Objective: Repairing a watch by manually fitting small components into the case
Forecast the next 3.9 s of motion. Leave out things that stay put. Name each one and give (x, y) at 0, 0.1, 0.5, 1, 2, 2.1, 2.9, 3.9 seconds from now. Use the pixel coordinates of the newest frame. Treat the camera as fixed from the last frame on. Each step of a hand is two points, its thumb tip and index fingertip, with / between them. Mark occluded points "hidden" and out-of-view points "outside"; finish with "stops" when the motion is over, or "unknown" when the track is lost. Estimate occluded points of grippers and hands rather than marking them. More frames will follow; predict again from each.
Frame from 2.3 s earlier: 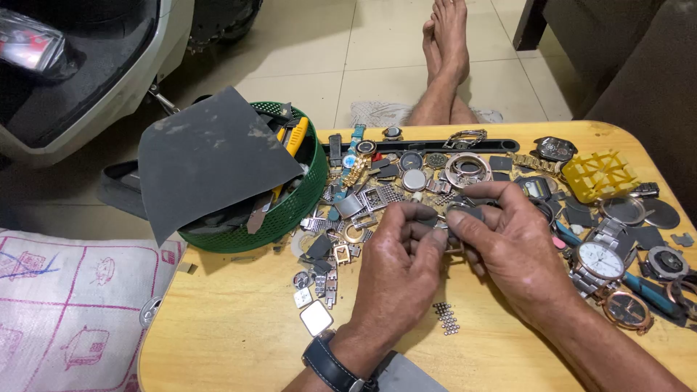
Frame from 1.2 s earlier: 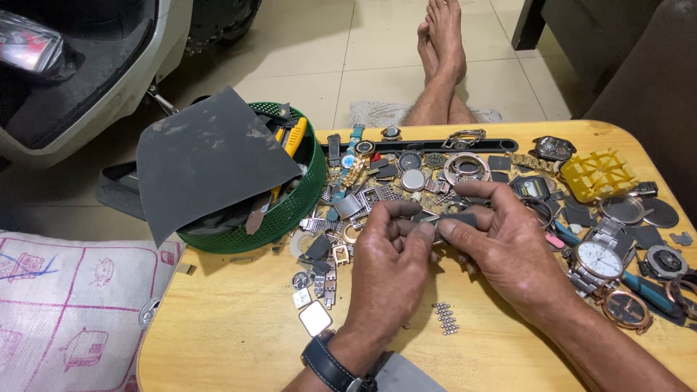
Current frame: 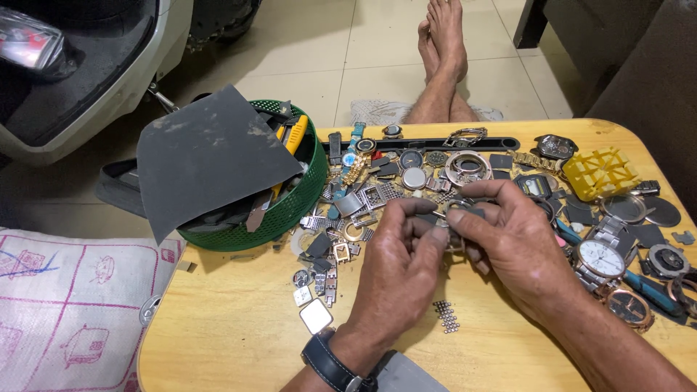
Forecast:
left hand: (441, 237)/(436, 206) (442, 238)/(437, 206) (441, 234)/(431, 203) (437, 232)/(428, 205) (433, 232)/(425, 208) (437, 235)/(432, 211) (438, 232)/(427, 206) (428, 226)/(422, 206)
right hand: (459, 222)/(463, 191) (458, 221)/(463, 192) (455, 225)/(459, 191) (454, 228)/(462, 191) (453, 227)/(459, 191) (456, 220)/(463, 191) (456, 226)/(461, 190) (453, 235)/(458, 194)

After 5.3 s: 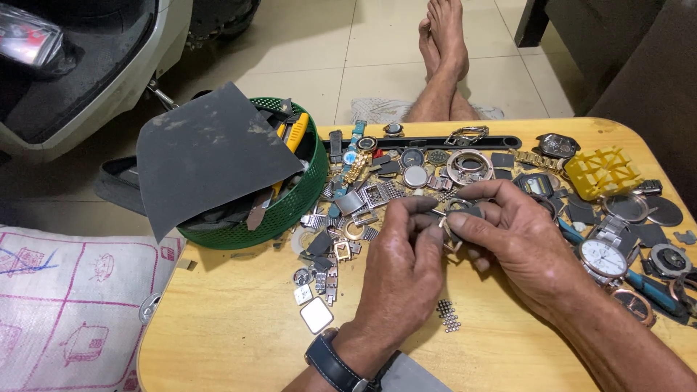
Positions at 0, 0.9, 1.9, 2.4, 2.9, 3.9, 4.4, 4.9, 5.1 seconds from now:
left hand: (435, 235)/(433, 204) (435, 225)/(427, 208) (427, 230)/(427, 204) (429, 232)/(431, 204) (443, 234)/(436, 197) (442, 238)/(443, 235) (444, 240)/(446, 235) (442, 233)/(442, 228) (439, 231)/(442, 229)
right hand: (460, 223)/(460, 194) (463, 222)/(466, 191) (457, 235)/(454, 199) (455, 225)/(458, 198) (464, 222)/(463, 195) (456, 233)/(449, 217) (460, 227)/(459, 201) (468, 221)/(465, 204) (590, 184)/(581, 164)

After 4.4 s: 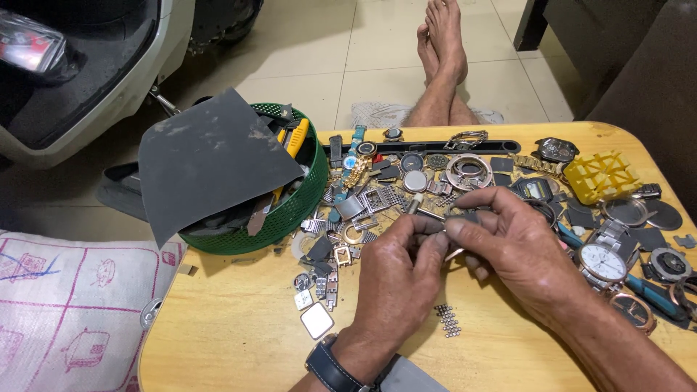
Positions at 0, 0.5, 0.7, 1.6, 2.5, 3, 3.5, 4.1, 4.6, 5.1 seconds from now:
rectangular metal watch case: (452, 242) (451, 236) (443, 232) hidden hidden (360, 209) stops
round metal watch case: (625, 211) (625, 211) (635, 207) (663, 196) (421, 212) (433, 228) (434, 222) (439, 223) (437, 227) (445, 226)
left hand: (442, 243)/(444, 239) (440, 237)/(440, 232) (437, 235)/(440, 233) (402, 217)/(406, 205) (407, 209)/(403, 183) (421, 220)/(430, 197) (437, 242)/(432, 208) (444, 238)/(444, 230) (445, 241)/(443, 236) (452, 244)/(452, 235)
right hand: (458, 231)/(457, 205) (466, 225)/(463, 207) (587, 187)/(578, 167) (655, 203)/(642, 215) (458, 233)/(457, 217) (462, 228)/(461, 208) (463, 223)/(459, 205) (474, 212)/(467, 201) stops

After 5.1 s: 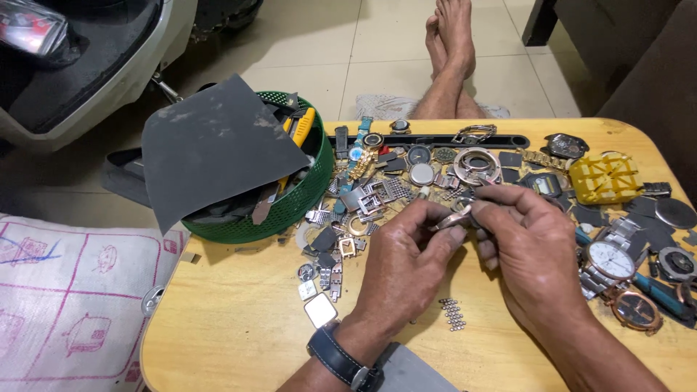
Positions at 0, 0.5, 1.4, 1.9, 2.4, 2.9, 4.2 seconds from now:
small dark sandpaper piece: (477, 213) (454, 222) (458, 215) (474, 215) (460, 216) (463, 212) (457, 216)
round metal watch case: (453, 219) (439, 226) (442, 228) (448, 226) (443, 230) stops
right hand: (479, 211)/(478, 193) (461, 220)/(463, 202) (465, 213)/(470, 202) (486, 206)/(504, 202) (465, 210)/(477, 207) (470, 206)/(484, 193) (464, 213)/(470, 202)

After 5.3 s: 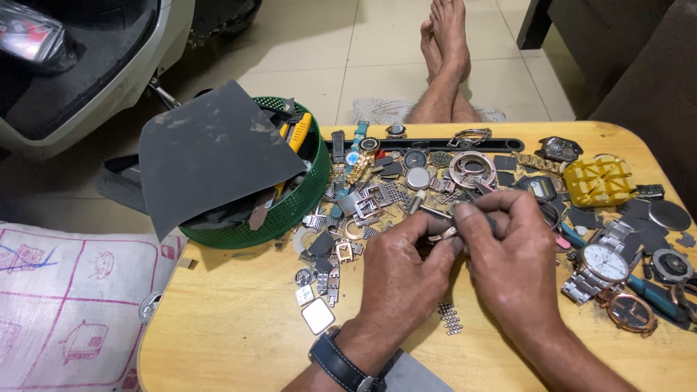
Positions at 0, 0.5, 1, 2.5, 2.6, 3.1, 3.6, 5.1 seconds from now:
right hand: (464, 216)/(476, 208) (461, 217)/(464, 209) (461, 217)/(469, 206) (463, 198)/(480, 203) (462, 208)/(475, 212) (459, 207)/(474, 212) (457, 210)/(467, 209) (458, 216)/(459, 214)

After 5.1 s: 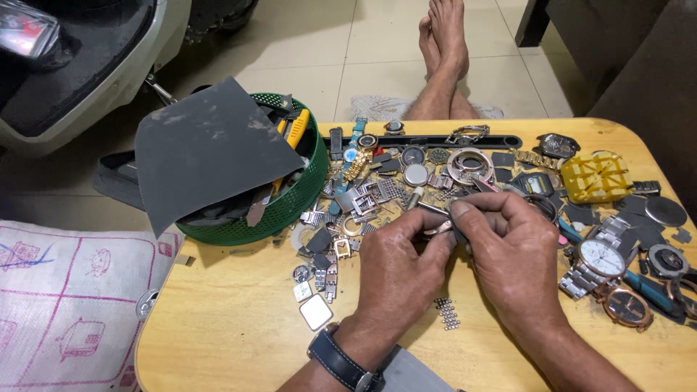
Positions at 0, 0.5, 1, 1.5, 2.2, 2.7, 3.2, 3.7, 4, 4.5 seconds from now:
small dark sandpaper piece: (456, 226) (458, 229) (457, 229) (457, 226) (459, 222) (458, 224) (470, 211) (454, 230) (467, 222) (452, 225)
left hand: (447, 240)/(450, 233) (449, 241)/(453, 235) (451, 243)/(453, 235) (451, 243)/(454, 237) (452, 241)/(451, 237) (454, 241)/(452, 238) (457, 231)/(451, 230) (445, 244)/(439, 215) (453, 244)/(442, 234) (450, 246)/(448, 237)
right hand: (458, 214)/(459, 212) (460, 216)/(459, 211) (459, 216)/(461, 210) (459, 213)/(462, 208) (462, 211)/(467, 206) (461, 212)/(465, 208) (473, 198)/(476, 188) (459, 218)/(462, 211) (477, 206)/(481, 199) (458, 208)/(462, 200)

